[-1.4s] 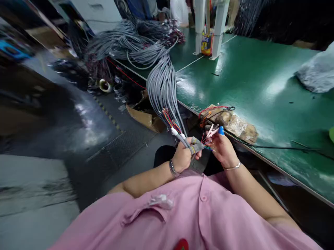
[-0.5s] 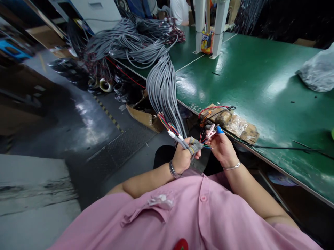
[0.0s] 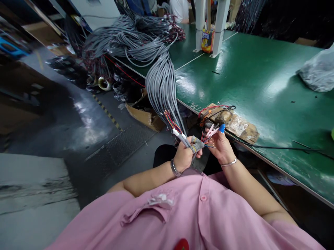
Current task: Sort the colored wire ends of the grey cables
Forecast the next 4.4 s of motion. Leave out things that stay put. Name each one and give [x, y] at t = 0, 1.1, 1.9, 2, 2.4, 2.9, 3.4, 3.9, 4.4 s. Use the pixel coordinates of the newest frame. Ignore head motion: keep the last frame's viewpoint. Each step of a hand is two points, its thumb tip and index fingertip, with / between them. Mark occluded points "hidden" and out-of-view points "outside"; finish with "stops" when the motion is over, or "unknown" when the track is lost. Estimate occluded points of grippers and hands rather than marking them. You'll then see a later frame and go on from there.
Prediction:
right hand: [221, 125]/[210, 129] [217, 129]/[214, 135] [223, 128]/[211, 132] [222, 128]/[210, 131] [219, 125]/[211, 128] stops

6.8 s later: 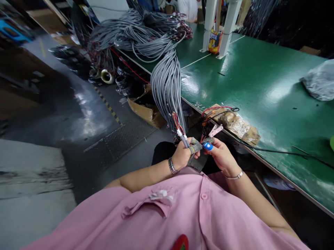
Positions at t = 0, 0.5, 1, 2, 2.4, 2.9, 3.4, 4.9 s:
grey cable with colored wire ends: [186, 142] [187, 143] [186, 140] [191, 138] [188, 143] [188, 146] [193, 147] [190, 141]
left hand: [202, 145]/[199, 149] [202, 145]/[200, 149] [203, 141]/[199, 145] [209, 141]/[204, 145] [205, 144]/[202, 148] [205, 148]/[201, 151] [208, 152]/[203, 157] [208, 142]/[204, 147]
right hand: [206, 146]/[205, 143] [206, 145]/[206, 145] [225, 131]/[213, 136] [223, 127]/[214, 130] [226, 130]/[213, 136] [213, 144]/[211, 147] [206, 145]/[206, 147] [222, 128]/[214, 130]

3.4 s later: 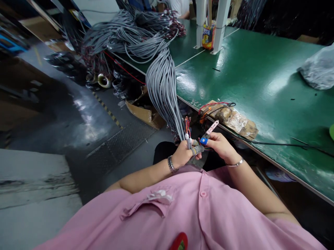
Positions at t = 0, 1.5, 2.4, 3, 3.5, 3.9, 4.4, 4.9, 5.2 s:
grey cable with colored wire ends: [189, 144] [186, 139] [184, 137] [181, 140] [186, 146] [193, 146] [186, 142] [180, 139] [181, 141]
left hand: [204, 148]/[200, 154] [203, 139]/[201, 144] [200, 136]/[199, 142] [199, 138]/[196, 144] [202, 145]/[199, 148] [207, 152]/[201, 156] [202, 144]/[199, 150] [196, 138]/[194, 144] [197, 141]/[195, 146]
right hand: [202, 141]/[203, 144] [218, 123]/[210, 126] [217, 123]/[210, 127] [222, 125]/[208, 130] [205, 139]/[208, 142] [203, 141]/[204, 145] [202, 142]/[204, 144] [201, 142]/[204, 144] [199, 139]/[200, 139]

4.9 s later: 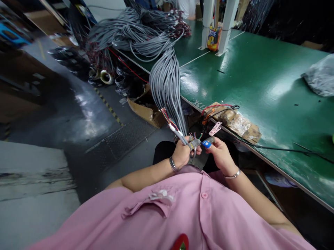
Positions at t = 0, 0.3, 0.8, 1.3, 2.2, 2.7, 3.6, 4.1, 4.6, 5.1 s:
grey cable with colored wire ends: [184, 140] [185, 142] [183, 140] [182, 140] [183, 140] [182, 139] [190, 136] [185, 139] [188, 137] [184, 138]
left hand: [199, 140]/[197, 145] [200, 143]/[198, 148] [199, 139]/[198, 145] [198, 139]/[197, 144] [199, 139]/[196, 143] [198, 138]/[196, 143] [207, 139]/[204, 144] [203, 140]/[201, 145] [206, 137]/[202, 142] [201, 138]/[200, 143]
right hand: [205, 143]/[207, 146] [203, 141]/[204, 141] [204, 140]/[205, 142] [204, 142]/[205, 143] [206, 143]/[207, 144] [219, 138]/[213, 142] [223, 124]/[215, 129] stops

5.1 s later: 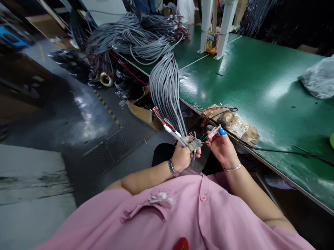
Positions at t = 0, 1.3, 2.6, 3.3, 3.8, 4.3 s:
grey cable with colored wire ends: [182, 141] [183, 143] [187, 146] [184, 141] [188, 140] [188, 140]
left hand: [200, 141]/[199, 145] [199, 143]/[197, 147] [203, 148]/[200, 153] [203, 143]/[200, 147] [206, 142]/[203, 146] [207, 142]/[203, 147]
right hand: [221, 129]/[214, 132] [212, 140]/[207, 146] [203, 145]/[204, 147] [218, 132]/[211, 135] [221, 127]/[215, 132] [222, 127]/[214, 131]

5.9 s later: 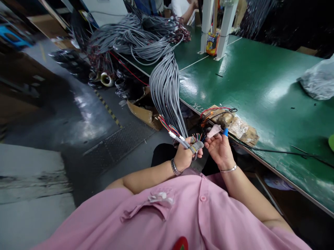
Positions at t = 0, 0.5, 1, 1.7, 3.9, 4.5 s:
grey cable with colored wire ends: [185, 144] [186, 145] [189, 173] [144, 171] [187, 169] [184, 172]
left hand: [202, 143]/[199, 147] [198, 153]/[197, 150] [196, 175]/[200, 167] [130, 170]/[140, 165] [199, 184]/[195, 187] unknown
right hand: [225, 130]/[213, 133] [208, 144]/[205, 144] [191, 181]/[187, 173] [217, 171]/[215, 164] [188, 177]/[178, 168] [189, 176]/[180, 168]

